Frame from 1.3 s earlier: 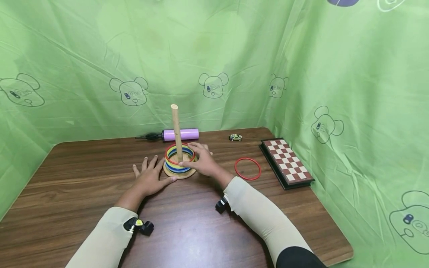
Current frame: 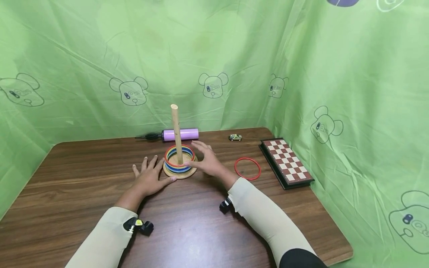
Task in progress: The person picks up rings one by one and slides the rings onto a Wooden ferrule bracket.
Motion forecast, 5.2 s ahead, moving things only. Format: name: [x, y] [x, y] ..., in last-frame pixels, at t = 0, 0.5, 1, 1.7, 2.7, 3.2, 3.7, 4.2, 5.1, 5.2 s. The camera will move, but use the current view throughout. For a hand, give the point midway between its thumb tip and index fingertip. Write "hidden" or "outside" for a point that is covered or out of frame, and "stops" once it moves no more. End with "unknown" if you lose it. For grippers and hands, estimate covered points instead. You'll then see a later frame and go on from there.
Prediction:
red plastic ring: [248, 169] [248, 169] [248, 169] [248, 169] [248, 169] [247, 169] [246, 167] [241, 158] [219, 136] [217, 132]
right hand: [186, 153] [200, 153] [216, 158] [239, 162] [246, 168] [246, 170] [247, 169] [242, 160] [218, 138] [215, 135]

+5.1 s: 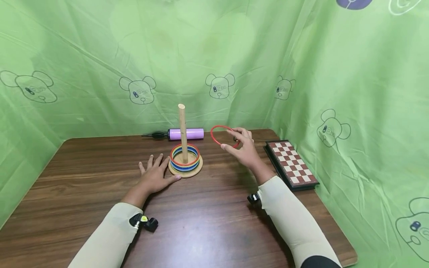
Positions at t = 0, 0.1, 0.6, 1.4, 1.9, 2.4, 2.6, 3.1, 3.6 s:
red plastic ring: [225, 136] [222, 133] [213, 116] [192, 108] [187, 123] [186, 138] [186, 144] [185, 153] [185, 154]
right hand: [223, 138] [221, 135] [211, 117] [191, 110] [187, 125] [186, 139] [185, 144] [184, 152] [184, 154]

